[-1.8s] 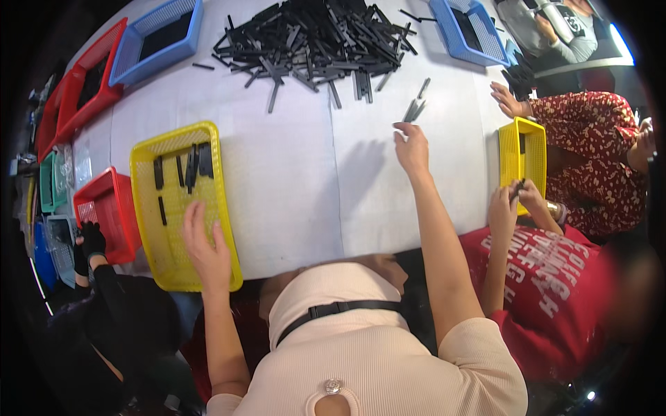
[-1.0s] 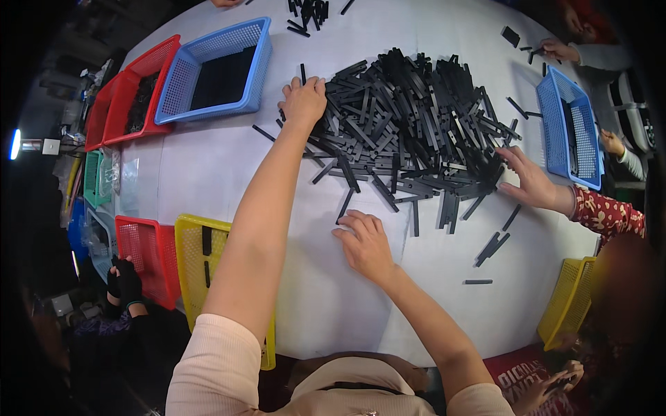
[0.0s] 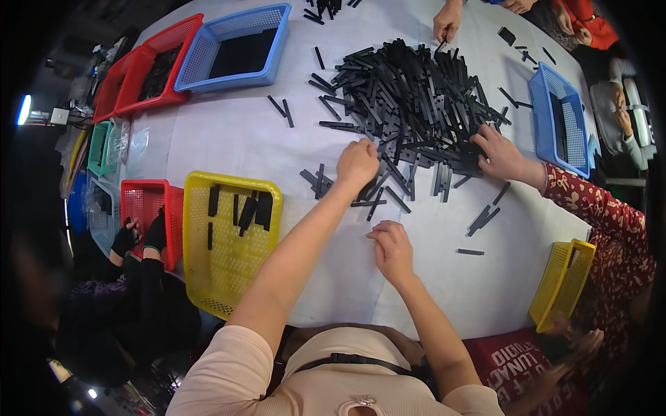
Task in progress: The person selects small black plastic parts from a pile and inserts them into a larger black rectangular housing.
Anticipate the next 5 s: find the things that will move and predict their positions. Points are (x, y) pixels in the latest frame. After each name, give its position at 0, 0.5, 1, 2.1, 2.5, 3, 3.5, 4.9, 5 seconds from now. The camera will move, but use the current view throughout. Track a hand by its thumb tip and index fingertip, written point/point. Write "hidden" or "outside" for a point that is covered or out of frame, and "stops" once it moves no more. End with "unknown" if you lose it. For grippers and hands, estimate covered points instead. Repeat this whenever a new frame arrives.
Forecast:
bundle of black plastic strips: hidden hidden hidden (320, 210) (352, 280) (347, 285) (360, 307) (361, 286) (362, 289)
left hand: (373, 146)/(368, 147) (294, 112)/(284, 99) (349, 180)/(344, 166) (321, 270)/(316, 252) (342, 260)/(345, 248) (349, 272)/(352, 261) (367, 290)/(374, 285) (374, 276)/(370, 262) (370, 281)/(368, 263)
right hand: (379, 243)/(373, 238) (388, 248)/(381, 245) (361, 175)/(357, 168) (329, 221)/(337, 213) (353, 292)/(363, 286) (412, 268)/(416, 265) (449, 231)/(452, 224) (376, 302)/(387, 296) (368, 305)/(379, 298)

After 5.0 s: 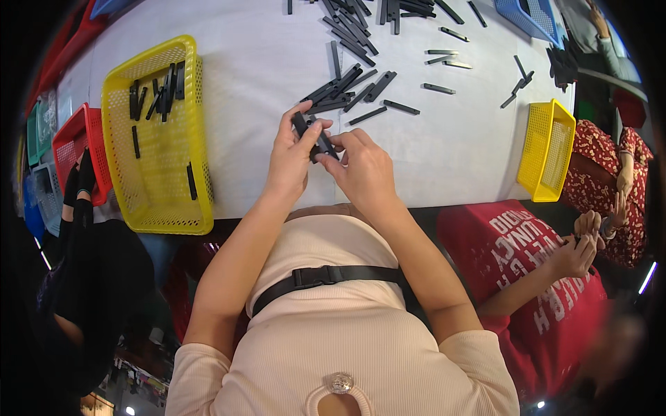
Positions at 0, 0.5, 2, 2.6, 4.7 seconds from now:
bundle of black plastic strips: (311, 138) (307, 154) (300, 149) (308, 156) (304, 210)
black plastic strip: (367, 115) (398, 105) hidden hidden hidden
left hand: (319, 123)/(313, 107) (306, 138)/(314, 131) (309, 141)/(311, 128) (324, 151)/(318, 135) (331, 219)/(333, 188)
right hand: (324, 159)/(335, 147) (403, 109)/(407, 104) (395, 113)/(398, 104) (321, 180)/(336, 169) (308, 184)/(306, 162)

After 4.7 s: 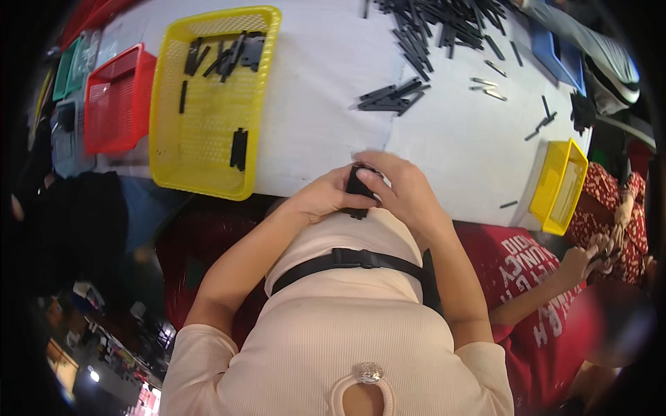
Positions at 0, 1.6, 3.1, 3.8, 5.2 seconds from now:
bundle of black plastic strips: (360, 189) (193, 138) (190, 145) stops
bundle of black plastic strips: (391, 97) (391, 97) (391, 99) (410, 108) (368, 134)
left hand: (376, 206)/(380, 179) (202, 151)/(183, 137) (361, 105)/(358, 100) (394, 139)/(391, 132) (371, 137)/(374, 137)

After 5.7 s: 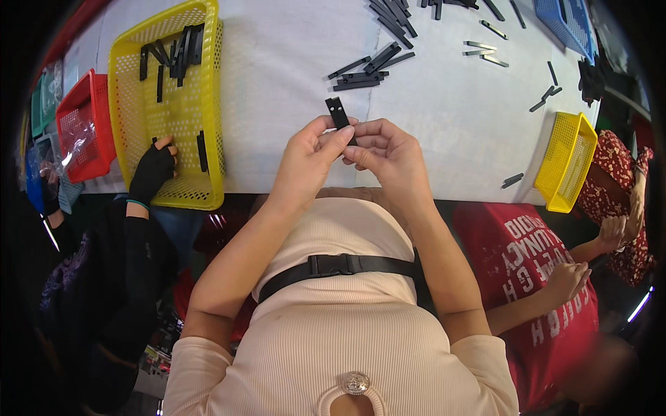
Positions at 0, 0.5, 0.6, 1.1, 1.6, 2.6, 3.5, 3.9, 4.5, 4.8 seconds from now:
bundle of black plastic strips: (340, 121) (323, 134) (321, 135) (334, 139) (340, 125) (318, 136) (351, 156) (350, 159) (351, 163) (345, 165)
left hand: (345, 128)/(351, 124) (319, 107)/(330, 109) (317, 110)/(329, 111) (331, 113)/(343, 117) (336, 100)/(348, 103) (320, 120)/(327, 110) (367, 165)/(361, 130) (364, 168)/(361, 136) (367, 172)/(362, 138) (360, 174)/(357, 138)
right hand: (347, 151)/(352, 136) (391, 58)/(389, 51) (398, 61)/(397, 57) (408, 98)/(415, 88) (383, 120)/(392, 112) (374, 92)/(381, 83) (355, 135)/(360, 106) (362, 128)/(357, 115) (363, 135)/(357, 116) (356, 136)/(349, 123)

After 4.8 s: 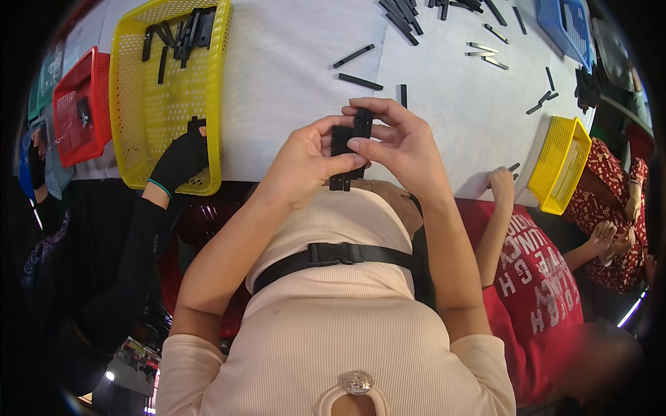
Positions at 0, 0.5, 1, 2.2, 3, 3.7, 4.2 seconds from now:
bundle of black plastic strips: (349, 152) (331, 165) (322, 163) (340, 159) (336, 123) (342, 161) (341, 136)
left hand: (363, 161)/(360, 127) (339, 185)/(348, 147) (335, 162)/(339, 138) (352, 169)/(356, 147) (351, 123)/(348, 104) (363, 179)/(357, 142) (361, 162)/(358, 130)
right hand: (362, 123)/(355, 111) (366, 83)/(367, 76) (369, 75)/(372, 63) (376, 89)/(381, 85) (352, 142)/(363, 132) (360, 146)/(358, 120) (388, 117)/(382, 97)

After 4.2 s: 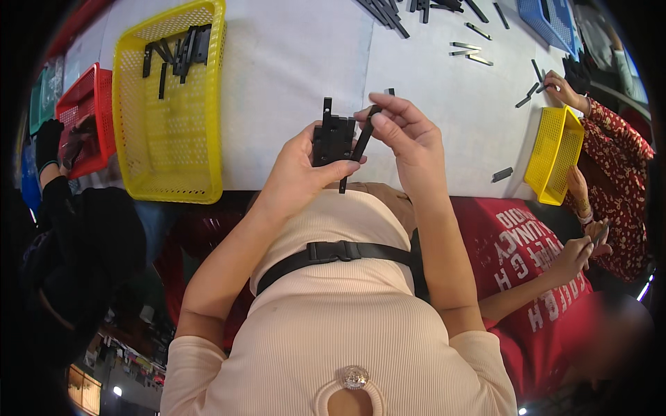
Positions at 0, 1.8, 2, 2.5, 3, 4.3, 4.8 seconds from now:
bundle of black plastic strips: (334, 141) (331, 161) (334, 183) (181, 132) (214, 144) (198, 145) hidden
small bunch of black plastic strips: hidden hidden hidden (366, 14) (366, 14) (374, 10) (370, 58)
left hand: (354, 164)/(350, 135) (348, 183)/(344, 151) (349, 204)/(351, 174) (210, 136)/(195, 116) (225, 153)/(209, 134) (292, 100)/(295, 79) (304, 106)/(310, 87)
right hand: (375, 120)/(369, 102) (367, 120)/(343, 110) (344, 132)/(318, 146) (349, 134)/(332, 129) (338, 146)/(326, 140) (369, 31)/(382, 13) (461, 52)/(475, 44)

